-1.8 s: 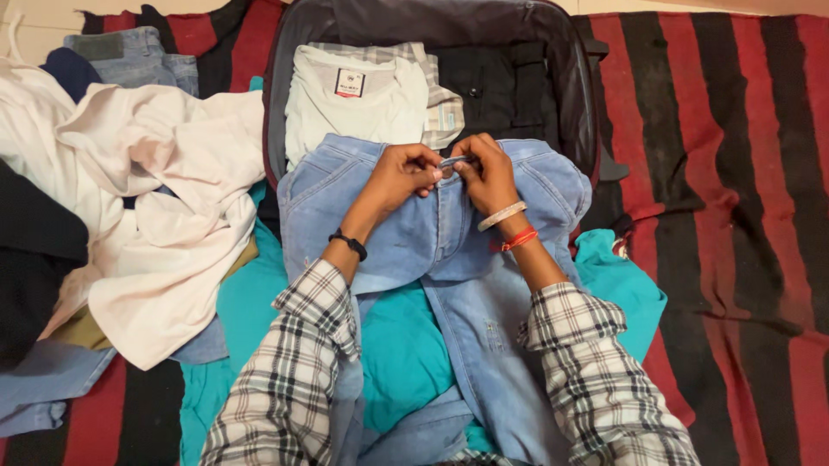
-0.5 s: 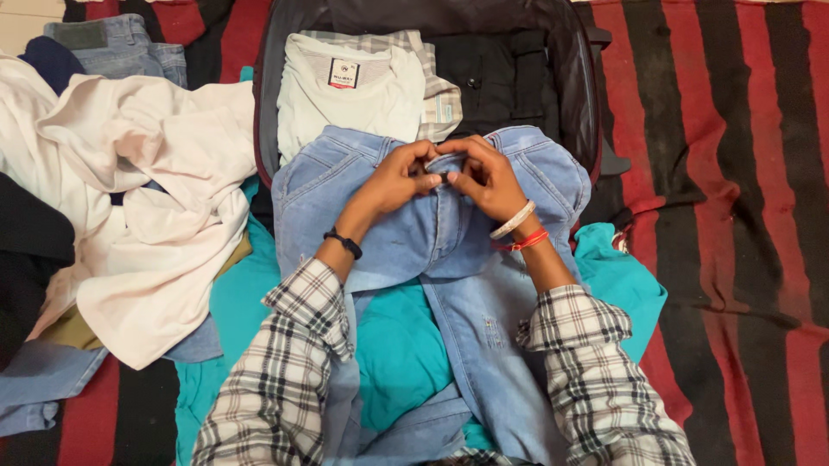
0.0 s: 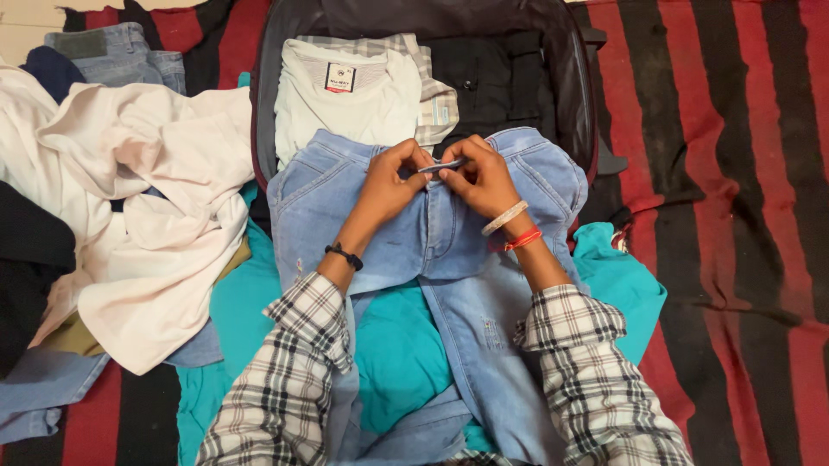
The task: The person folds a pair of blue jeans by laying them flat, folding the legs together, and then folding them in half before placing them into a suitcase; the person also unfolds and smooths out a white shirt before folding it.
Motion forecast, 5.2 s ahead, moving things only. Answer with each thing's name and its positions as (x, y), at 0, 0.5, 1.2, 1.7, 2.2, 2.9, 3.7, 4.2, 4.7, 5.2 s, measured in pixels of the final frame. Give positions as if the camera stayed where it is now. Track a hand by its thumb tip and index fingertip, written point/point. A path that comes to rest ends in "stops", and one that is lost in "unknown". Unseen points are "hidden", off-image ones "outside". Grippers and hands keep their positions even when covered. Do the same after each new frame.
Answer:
left hand: (431, 175)/(422, 167) (435, 183)/(427, 160) (430, 178)/(425, 154) (423, 178)/(429, 147) (433, 178)/(435, 158) (421, 157)/(426, 146) (425, 167)/(419, 145) (426, 163)/(417, 142) (434, 172)/(429, 166) (436, 172)/(432, 170)
right hand: (444, 174)/(448, 162) (443, 182)/(444, 170) (436, 189)/(448, 173) (440, 183)/(449, 171) (429, 193)/(449, 169) (476, 170)/(478, 152) (441, 189)/(438, 136) (454, 173)/(443, 136) (443, 161)/(441, 140) (444, 158)/(443, 153)

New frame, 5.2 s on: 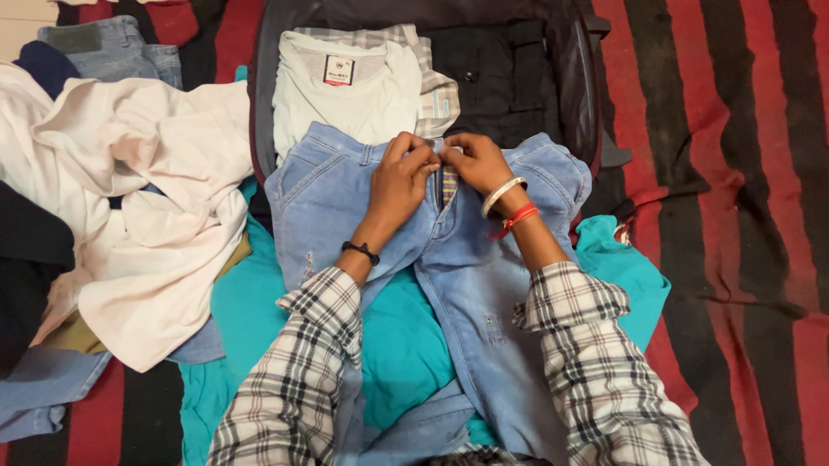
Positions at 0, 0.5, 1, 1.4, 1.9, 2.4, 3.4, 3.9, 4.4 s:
left hand: (436, 165)/(432, 163) (441, 167)/(434, 164) (440, 178)/(434, 179) (437, 188)/(434, 188) (441, 192)/(439, 195) (437, 189)/(436, 186) (449, 224)/(445, 221) (430, 214)/(419, 210) (336, 172)/(313, 169)
right hand: (443, 151)/(442, 147) (439, 143)/(449, 149) (439, 140)/(448, 148) (438, 142)/(449, 148) (440, 140)/(450, 148) (441, 138)/(450, 145) (440, 141)/(451, 146) (452, 140)/(459, 134) (534, 186)/(559, 176)

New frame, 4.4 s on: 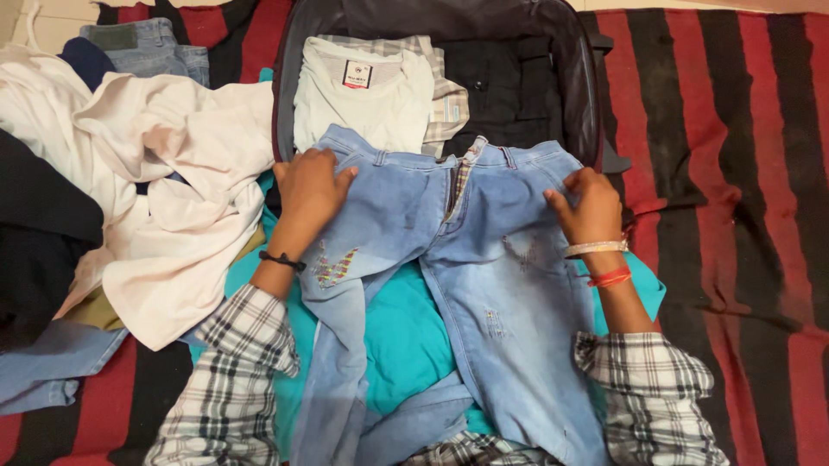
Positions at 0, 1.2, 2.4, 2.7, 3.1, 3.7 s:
left hand: (354, 171)/(332, 167) (360, 384)/(315, 339) (440, 446)/(432, 418) (366, 329)/(351, 308) (341, 227)/(308, 202) (463, 292)/(434, 225)
right hand: (545, 194)/(570, 184) (572, 337)/(596, 314) (530, 434)/(512, 385) (555, 315)/(553, 281) (529, 235)/(555, 200) (473, 303)/(448, 221)

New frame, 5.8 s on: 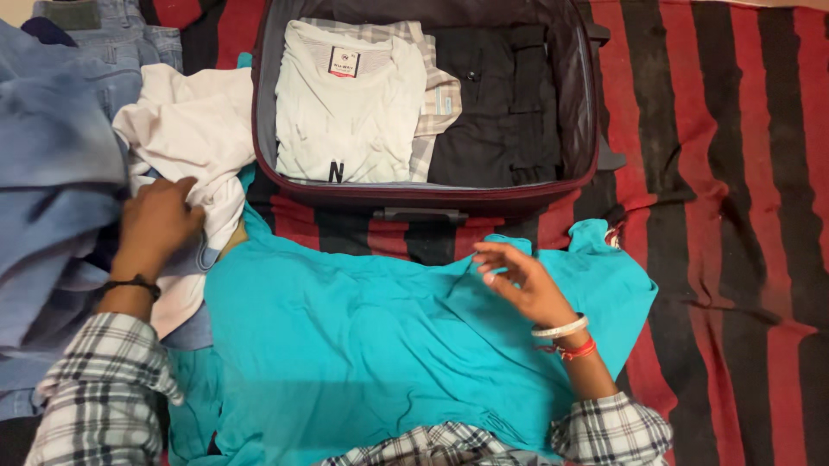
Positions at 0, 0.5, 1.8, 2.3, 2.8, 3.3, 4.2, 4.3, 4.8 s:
white printed T-shirt: (348, 107) (348, 107) (356, 109) (358, 108) (357, 108) (362, 96) (467, 236) (466, 246) (474, 252)
left hand: (195, 206)/(192, 180) (344, 144)/(338, 124) (311, 133)/(290, 126) (321, 122)/(296, 120) (318, 123)/(309, 103) (325, 88)/(320, 57) (400, 283)/(386, 213) (389, 304)/(378, 240) (364, 279)/(353, 247)
right hand: (485, 279)/(477, 247) (474, 167)/(472, 155) (470, 173)/(468, 166) (471, 172)/(468, 165) (470, 174)/(468, 166) (471, 179)/(468, 162) (492, 224)/(467, 201) (501, 233)/(472, 210) (529, 245)/(488, 220)

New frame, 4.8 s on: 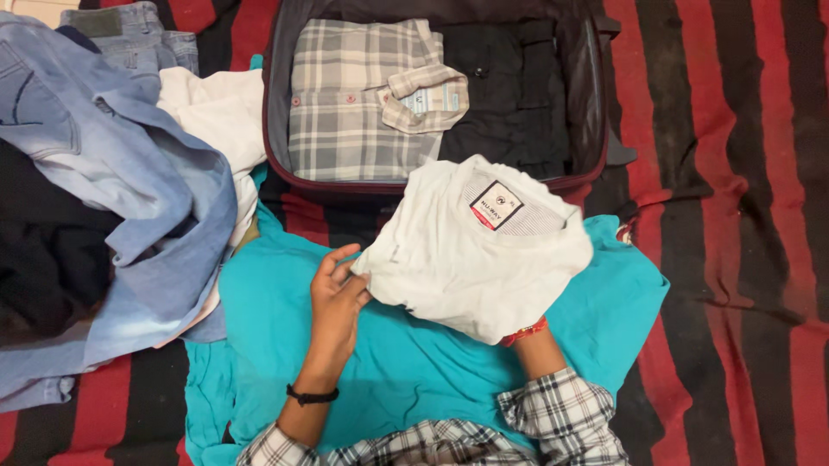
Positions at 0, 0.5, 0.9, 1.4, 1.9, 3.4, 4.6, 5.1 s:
white printed T-shirt: (473, 252) (421, 285) (414, 295) (435, 288) (424, 333) (420, 333) (460, 344) (456, 342)
left hand: (367, 278)/(356, 247) (386, 269)/(414, 242) (368, 269)/(414, 254) (358, 268)/(401, 257) (351, 314)/(381, 312) (370, 330)/(370, 302) (319, 391)/(304, 317) (309, 341)/(279, 305)
right hand: (531, 245)/(489, 220) (462, 304)/(414, 266) (464, 290)/(465, 262) (507, 276)/(496, 245) (486, 319)/(489, 278) (474, 308)/(452, 274) (640, 328)/(630, 301) (580, 323)/(584, 287)

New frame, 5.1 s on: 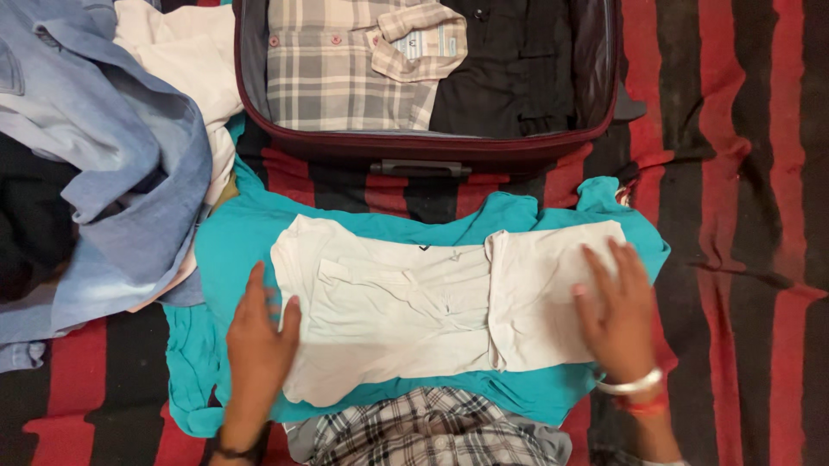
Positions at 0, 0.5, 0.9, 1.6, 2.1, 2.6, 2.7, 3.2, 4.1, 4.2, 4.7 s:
white printed T-shirt: (451, 306) (451, 304) (450, 304) (449, 305) (445, 304) (445, 303) (445, 303) (445, 306) (487, 302) (494, 303) (513, 299)
left hand: (298, 303)/(264, 267) (369, 294)/(356, 259) (369, 293)/(356, 258) (371, 297)/(357, 261) (506, 363)/(500, 323) (520, 372)/(521, 347) (521, 373)/(525, 346) (520, 405)/(557, 392) (318, 300)/(291, 296) (323, 297)/(297, 295) (318, 295)/(317, 284)
right hand: (578, 287)/(585, 250) (530, 278)/(539, 243) (488, 282)/(518, 248) (510, 280)/(501, 259) (528, 285)/(504, 258) (525, 304)/(515, 256) (522, 311)/(516, 258) (535, 316)/(503, 265) (666, 315)/(673, 255) (705, 316)/(711, 254) (739, 306)/(743, 249)

